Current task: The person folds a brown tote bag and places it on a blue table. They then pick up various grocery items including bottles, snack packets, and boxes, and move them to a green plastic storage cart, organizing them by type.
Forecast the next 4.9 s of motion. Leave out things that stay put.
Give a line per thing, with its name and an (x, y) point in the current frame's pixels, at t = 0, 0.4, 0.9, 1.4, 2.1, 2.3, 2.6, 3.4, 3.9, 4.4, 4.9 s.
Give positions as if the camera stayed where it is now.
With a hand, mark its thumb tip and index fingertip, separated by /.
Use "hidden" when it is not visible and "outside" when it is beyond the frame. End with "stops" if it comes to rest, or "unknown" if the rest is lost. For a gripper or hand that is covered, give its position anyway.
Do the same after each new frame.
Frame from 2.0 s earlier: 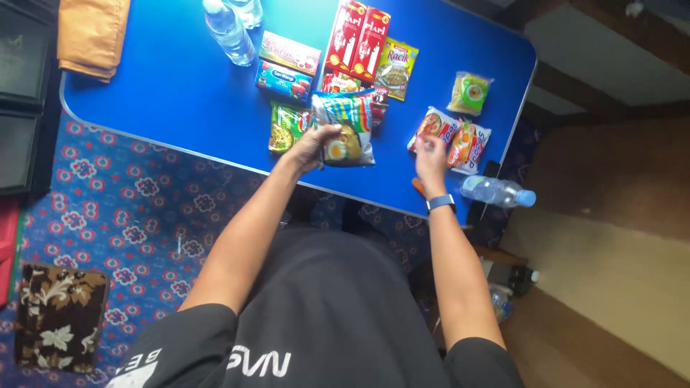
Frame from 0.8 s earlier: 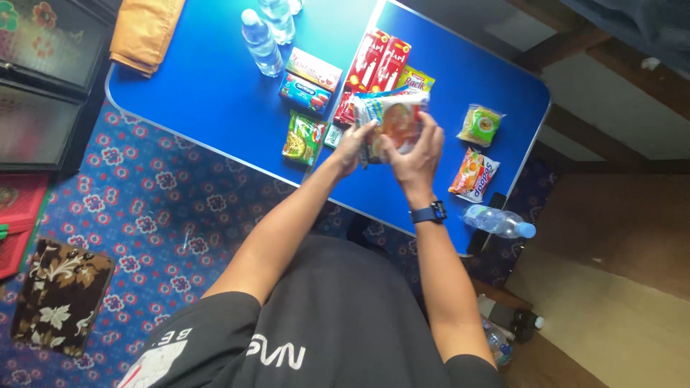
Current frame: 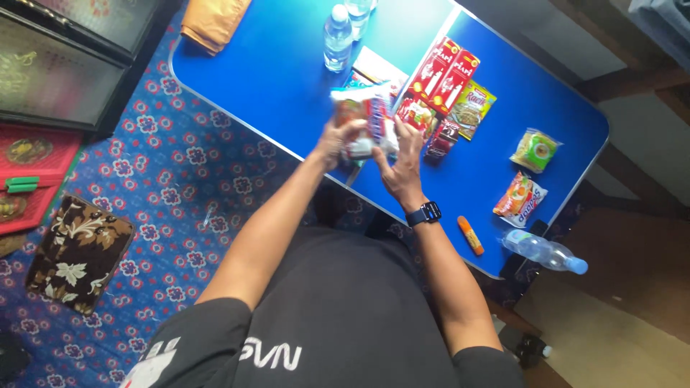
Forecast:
white and blue Indomie noodle packet: (384, 121) (357, 118) (428, 155) (453, 121) hidden hidden hidden (282, 127) hidden hidden hidden
red and white Sedaap noodle packet: (363, 121) (324, 106) (408, 149) (445, 148) (451, 148) (445, 140) hidden hidden hidden hidden hidden
orange and white Sedaap noodle packet: (521, 199) (521, 199) (524, 194) (526, 180) (483, 162) (477, 157) (455, 133) (252, 131) (345, 115) (470, 132) (466, 147)
green Indomie noodle packet: (361, 138) (361, 138) (361, 138) (361, 138) (361, 138) (361, 138) (361, 138) (356, 133) (398, 154) (518, 157) (517, 149)
left hand: (363, 123)/(359, 108) (320, 110)/(324, 96) (407, 152)/(403, 139) (446, 146)/(434, 132) (458, 140)/(457, 134) (459, 157)/(437, 128) (444, 149)/(419, 114) (245, 134)/(244, 110) (336, 116)/(343, 95) (478, 147)/(456, 119) (489, 131)/(471, 119)
right hand: (375, 150)/(397, 119) (444, 175)/(447, 180) (505, 192)/(550, 192) (500, 177)/(557, 168) (481, 162)/(507, 146) (484, 159)/(494, 142) (450, 144)/(480, 128) (356, 137)/(382, 139) (398, 154)/(413, 152) (534, 160)/(535, 143) (530, 152)/(540, 140)

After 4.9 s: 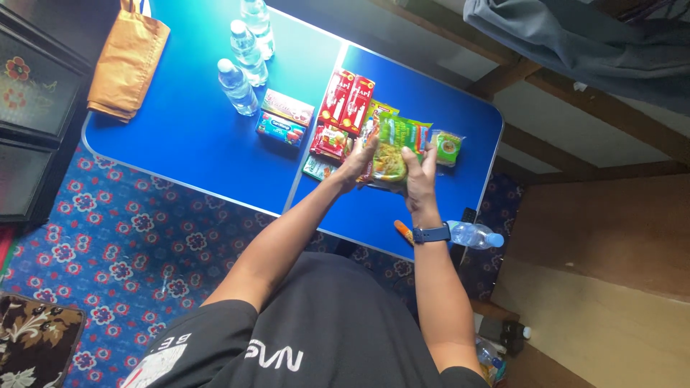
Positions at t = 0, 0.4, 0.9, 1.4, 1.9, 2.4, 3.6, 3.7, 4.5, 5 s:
white and blue Indomie noodle packet: hidden hidden hidden hidden hidden hidden (262, 135) (238, 151) outside outside
orange and white Sedaap noodle packet: (367, 156) hidden hidden hidden hidden hidden (288, 147) (265, 157) outside outside
green Indomie noodle packet: (399, 149) (379, 142) (349, 138) (342, 127) (335, 116) (333, 137) (305, 156) (284, 160) outside outside
small clear noodle packet with green label: (445, 148) (445, 148) (445, 147) (443, 138) (360, 95) (347, 119) (334, 143) (309, 144) outside outside
left hand: (376, 139)/(370, 132) (348, 129)/(377, 139) (319, 130)/(339, 131) (311, 121)/(335, 122) (318, 111)/(336, 100) (317, 121)/(333, 108) (301, 149)/(252, 127) (275, 153)/(229, 140) outside outside
right hand: (407, 148)/(418, 137) (422, 137)/(414, 130) (433, 144)/(465, 134) (427, 138)/(455, 127) (343, 114)/(366, 72) (343, 120)/(375, 90) (343, 155)/(313, 134) (318, 157)/(281, 141) outside outside

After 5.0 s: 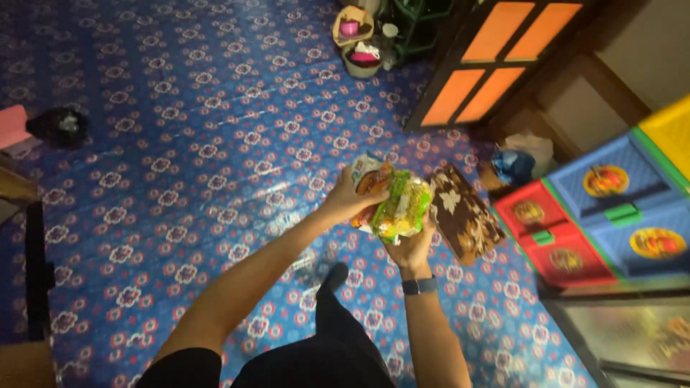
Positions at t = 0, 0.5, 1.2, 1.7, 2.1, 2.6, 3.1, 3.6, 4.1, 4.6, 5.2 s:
white and blue Indomie noodle packet: (367, 176) (363, 16) outside outside outside outside outside outside outside outside outside
orange and white Sedaap noodle packet: (376, 192) (376, 25) outside outside outside outside outside stops
green Indomie noodle packet: (391, 203) (389, 31) outside outside outside outside outside stops
small clear noodle packet with green label: (411, 207) (405, 27) outside outside outside outside outside outside outside stops
left hand: (386, 195)/(368, 168) (382, 19)/(369, 3) outside outside outside outside outside outside outside outside outside
right hand: (429, 212)/(403, 189) (417, 27)/(394, 24) outside outside outside outside outside outside outside outside outside

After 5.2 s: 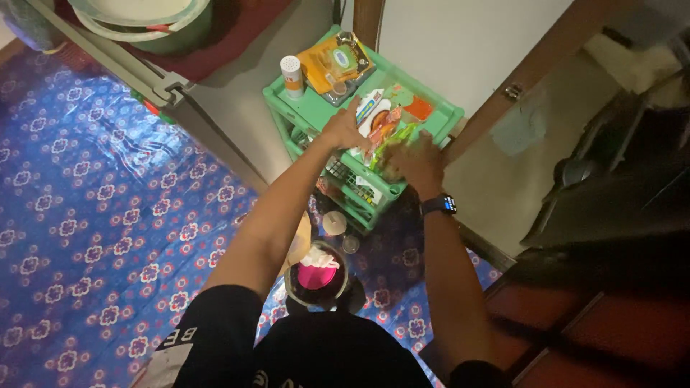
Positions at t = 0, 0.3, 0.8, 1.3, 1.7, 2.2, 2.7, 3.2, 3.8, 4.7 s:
left hand: (369, 148)/(355, 96) (377, 113)/(353, 94) (367, 141)/(379, 142) (326, 233)/(343, 234) outside outside outside outside outside outside
right hand: (391, 148)/(417, 135) (393, 147)/(406, 140) (352, 173)/(354, 158) (350, 272)/(368, 256) outside outside outside outside outside outside

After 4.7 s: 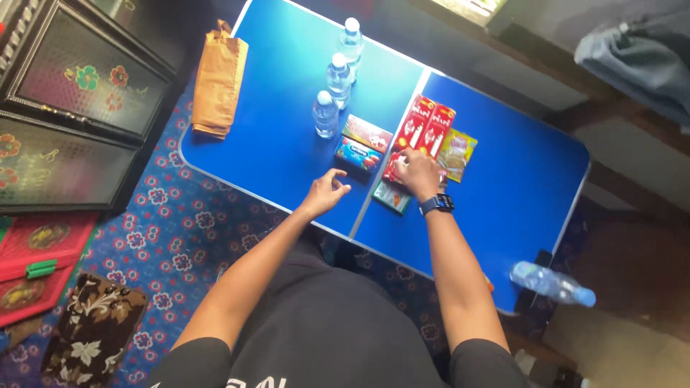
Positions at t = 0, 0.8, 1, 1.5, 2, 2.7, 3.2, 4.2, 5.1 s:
blue tea box: (358, 155) (358, 155) (358, 155) (343, 168) (342, 162) (416, 165) (401, 154) (379, 167) outside
pink tea box: (368, 134) (358, 139) (356, 143) (362, 142) (479, 157) (461, 167) (443, 162) (413, 170) (207, 343)
left hand: (348, 187)/(342, 174) (333, 172)/(324, 163) (332, 175)/(322, 158) (333, 174)/(320, 151) (358, 161)/(321, 153) (408, 158)/(405, 146) (403, 154)/(391, 142) (381, 173)/(380, 152) outside
right hand: (397, 161)/(402, 153) (361, 153)/(369, 131) (360, 152)/(370, 138) (358, 153)/(376, 131) (499, 170)/(483, 163) (473, 184)/(484, 167) (449, 179)/(463, 157) (399, 185)/(412, 157) (201, 366)/(174, 384)

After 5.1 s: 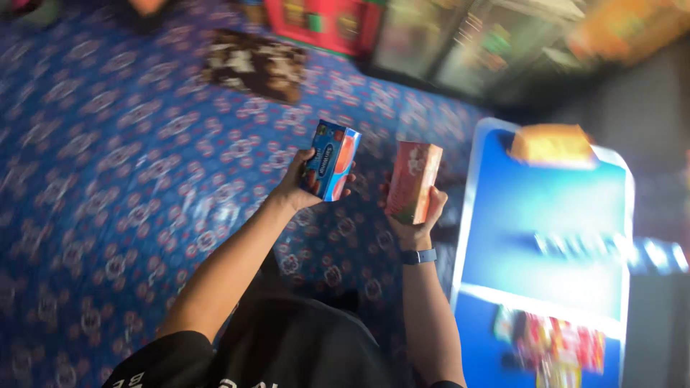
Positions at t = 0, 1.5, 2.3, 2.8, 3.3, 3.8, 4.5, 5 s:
blue tea box: (331, 161) outside outside outside outside outside outside outside
pink tea box: (414, 182) outside outside outside outside outside outside outside
left hand: (311, 149)/(346, 153) outside outside outside outside outside outside outside
right hand: (437, 187)/(405, 165) outside outside outside outside outside outside outside

